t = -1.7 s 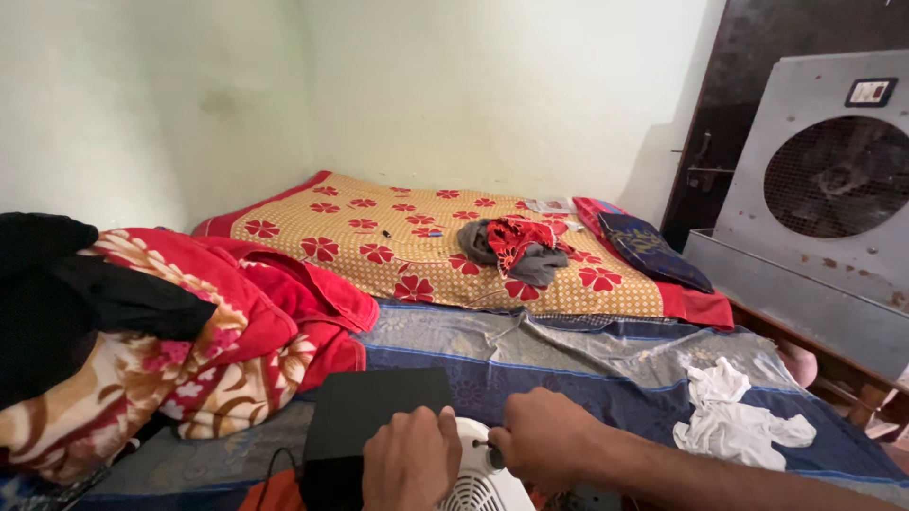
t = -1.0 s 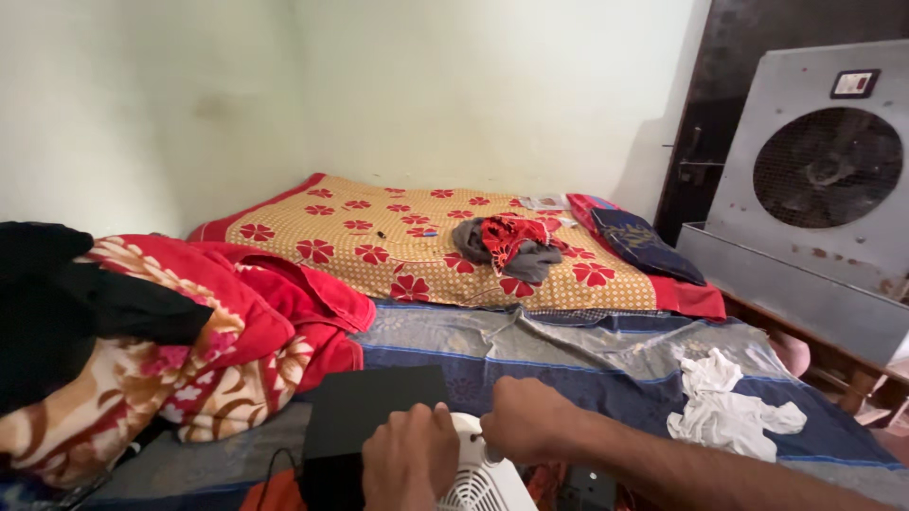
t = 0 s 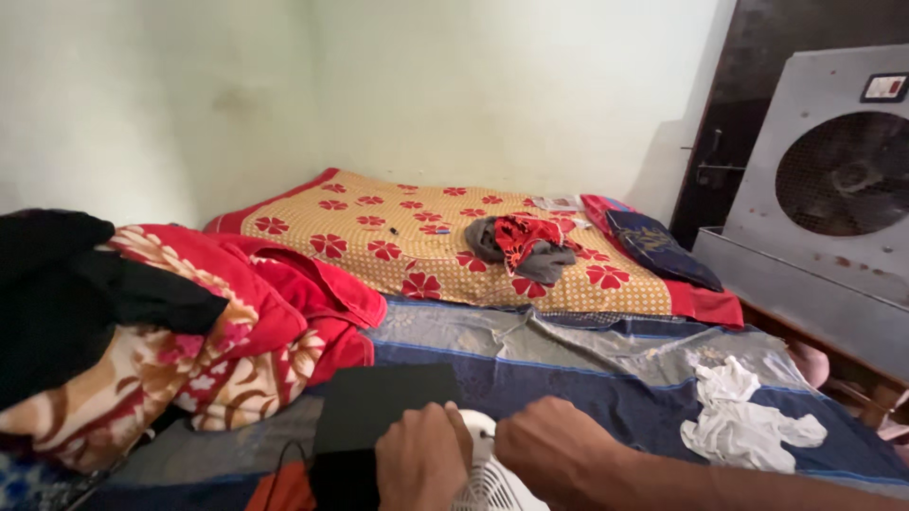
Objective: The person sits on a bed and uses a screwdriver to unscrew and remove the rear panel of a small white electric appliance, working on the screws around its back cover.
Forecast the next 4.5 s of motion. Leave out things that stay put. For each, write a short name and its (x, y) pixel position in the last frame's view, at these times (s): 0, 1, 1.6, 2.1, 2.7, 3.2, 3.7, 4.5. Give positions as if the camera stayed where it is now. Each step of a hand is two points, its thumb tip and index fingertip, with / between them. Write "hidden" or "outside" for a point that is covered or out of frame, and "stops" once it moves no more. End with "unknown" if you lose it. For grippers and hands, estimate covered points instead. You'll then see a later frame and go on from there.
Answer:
right hand: (532, 463)/(531, 453) (504, 452)/(518, 449) (527, 465)/(534, 454) (511, 433)/(503, 440) (530, 461)/(533, 445) (507, 437)/(530, 438) (513, 448)/(511, 446) (527, 456)/(536, 444)

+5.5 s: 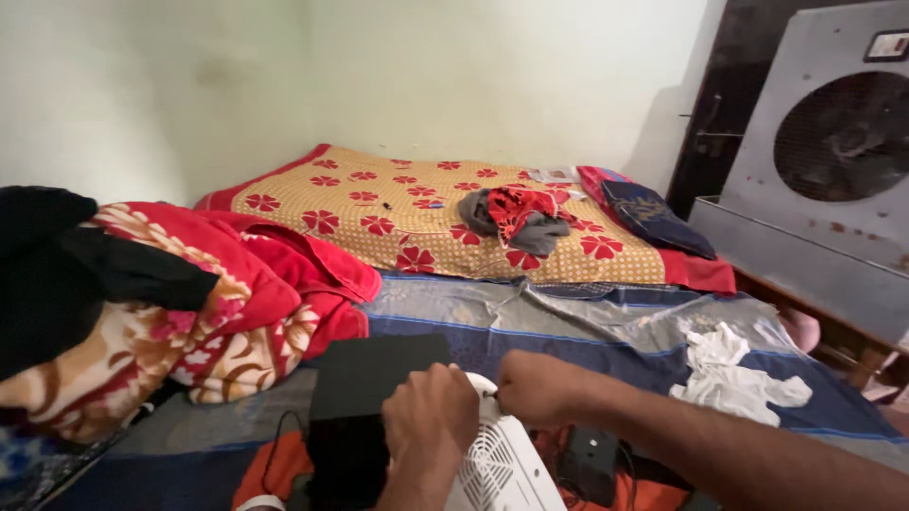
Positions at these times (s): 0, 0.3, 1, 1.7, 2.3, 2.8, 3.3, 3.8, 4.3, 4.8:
white electric appliance: (491, 466) (485, 474) (471, 479) (459, 449) (467, 442) (475, 446) (489, 439) (489, 447) (493, 444) (491, 453)
yellow-handled screwdriver: hidden (491, 388) (467, 392) (470, 392) (473, 392) (475, 394) (487, 396) (502, 396) (492, 396) (511, 399)
left hand: (448, 370)/(445, 402) (443, 365)/(435, 396) (427, 370)/(414, 401) (423, 374)/(408, 398) (433, 368)/(420, 399) (441, 372)/(429, 401) (448, 369)/(442, 399) (451, 370)/(442, 401) (452, 372)/(442, 392) (449, 374)/(443, 408)
right hand: (503, 403)/(509, 410) (504, 381)/(504, 386) (480, 413)/(496, 406) (473, 410)/(483, 405) (483, 380)/(478, 387) (491, 403)/(502, 394) (495, 401)/(499, 401) (497, 388)/(503, 411) (508, 409)/(517, 406) (504, 385)/(517, 411)

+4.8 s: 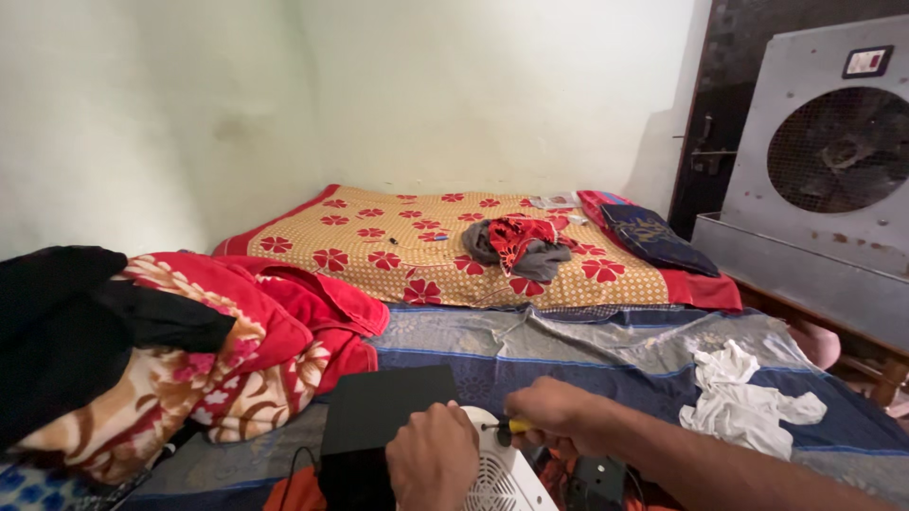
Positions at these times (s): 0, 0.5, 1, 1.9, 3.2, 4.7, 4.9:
yellow-handled screwdriver: (516, 426) (505, 426) (495, 427) hidden (502, 421) (478, 413) (483, 410)
left hand: (454, 404)/(450, 438) (453, 407)/(446, 432) (453, 407)/(448, 435) (496, 435)/(494, 408) (477, 424)/(470, 390) (463, 408)/(455, 395) (470, 406)/(462, 395)
right hand: (508, 412)/(522, 438) (513, 451)/(521, 443) (503, 421)/(524, 424) (515, 435)/(524, 427) (501, 410)/(521, 434) (488, 416)/(513, 421) (484, 404)/(509, 412)

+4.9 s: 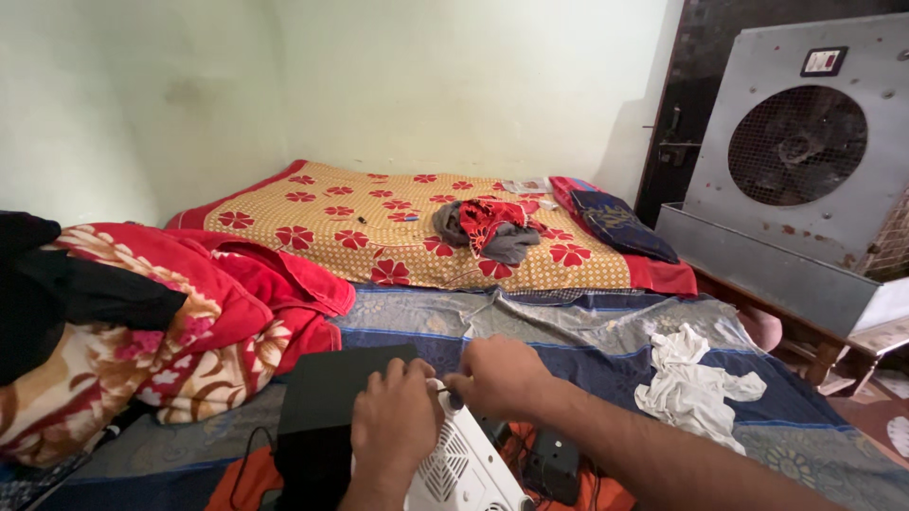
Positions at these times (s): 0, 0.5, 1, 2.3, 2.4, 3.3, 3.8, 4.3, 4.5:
white electric appliance: (453, 468) (452, 476) (455, 481) (444, 500) (445, 501) (443, 498) (437, 492) (444, 492) (447, 497)
yellow-handled screwdriver: (446, 389) (449, 386) hidden (435, 382) (431, 384) (438, 379) (424, 377) (423, 376) (440, 379)
left hand: (433, 385)/(426, 374) (431, 382)/(425, 372) (431, 381)/(422, 373) (403, 367)/(410, 368) (405, 364)/(411, 366) (416, 386)/(417, 377) (403, 394)/(405, 377) (408, 383)/(405, 374) (417, 387)/(417, 379)
right hand: (447, 383)/(472, 391) (451, 377)/(479, 387) (445, 395)/(473, 392) (440, 369)/(466, 371) (436, 382)/(464, 381) (433, 369)/(459, 393) (420, 375)/(447, 376) (420, 380)/(456, 380) (434, 378)/(456, 398)

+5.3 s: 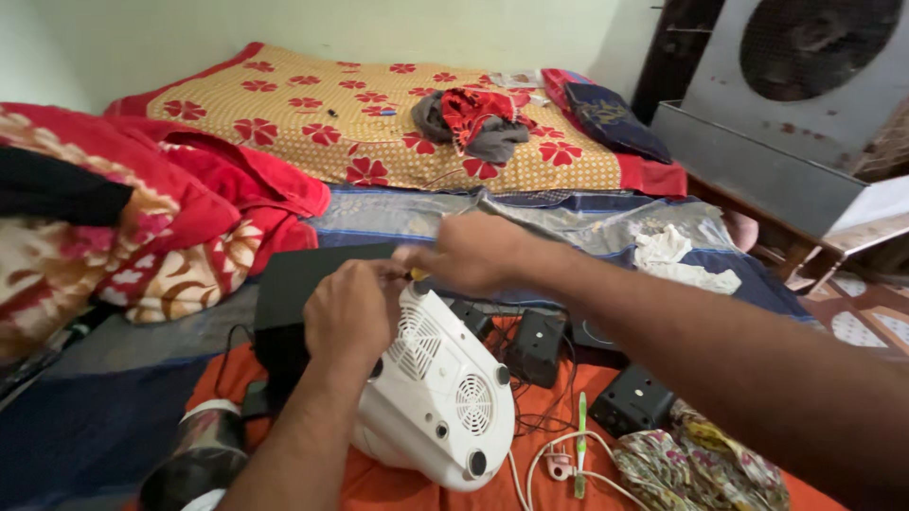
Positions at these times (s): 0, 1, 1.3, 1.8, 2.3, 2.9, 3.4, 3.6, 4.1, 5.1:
white electric appliance: (430, 386) (424, 383) (427, 385) (431, 387) (429, 386) (421, 385) (409, 392) (397, 393) (385, 391) (402, 390)
yellow-handled screwdriver: (418, 271) (419, 265) (419, 272) (407, 273) (411, 281) (388, 285) (453, 290) (442, 235) (387, 287) (420, 291)
left hand: (399, 279)/(397, 276) (382, 282)/(380, 276) (389, 281)/(389, 276) (392, 287)/(387, 277) (390, 285)/(383, 278) (378, 312)/(357, 269) (407, 358)/(361, 294) (396, 360)/(344, 295) (394, 364)/(332, 297) (413, 362)/(363, 293)
right hand: (408, 274)/(452, 284) (409, 278)/(430, 269) (420, 260)/(446, 275) (430, 275)/(437, 270) (401, 272)/(432, 287) (411, 288)/(412, 283) (449, 302)/(485, 311) (433, 256)/(448, 261) (381, 291)/(369, 323) (421, 289)/(409, 326)

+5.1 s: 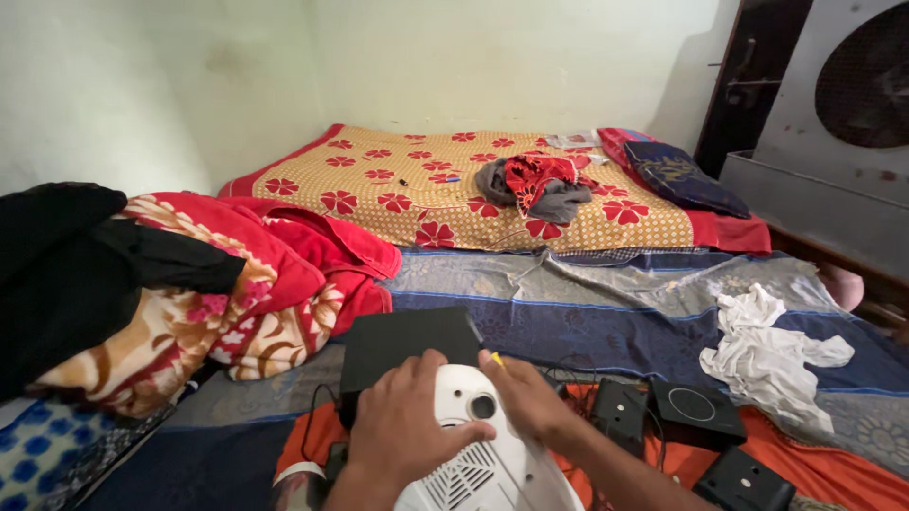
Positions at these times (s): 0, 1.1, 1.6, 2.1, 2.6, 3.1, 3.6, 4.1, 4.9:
white electric appliance: (477, 460) (498, 450) (505, 443) (510, 439) (506, 442) (488, 438) (489, 426) (487, 409) (489, 407)
yellow-handled screwdriver: (491, 355) (533, 370) (515, 366) (519, 359) (501, 369) (527, 357) (563, 341) (544, 407) (503, 414)
left hand: (491, 432)/(441, 360) (514, 414)/(460, 357) (519, 406)/(465, 362) (523, 403)/(465, 353) (522, 404)/(464, 349) (510, 413)/(460, 346) (516, 407)/(473, 351) (509, 420)/(472, 354) (512, 409)/(477, 342)
right hand: (493, 354)/(480, 391) (523, 381)/(521, 368) (510, 377)/(515, 371) (509, 362)/(537, 383) (518, 391)/(521, 383) (517, 369)/(519, 354) (558, 352)/(557, 333) (530, 417)/(547, 389) (506, 442)/(505, 423)

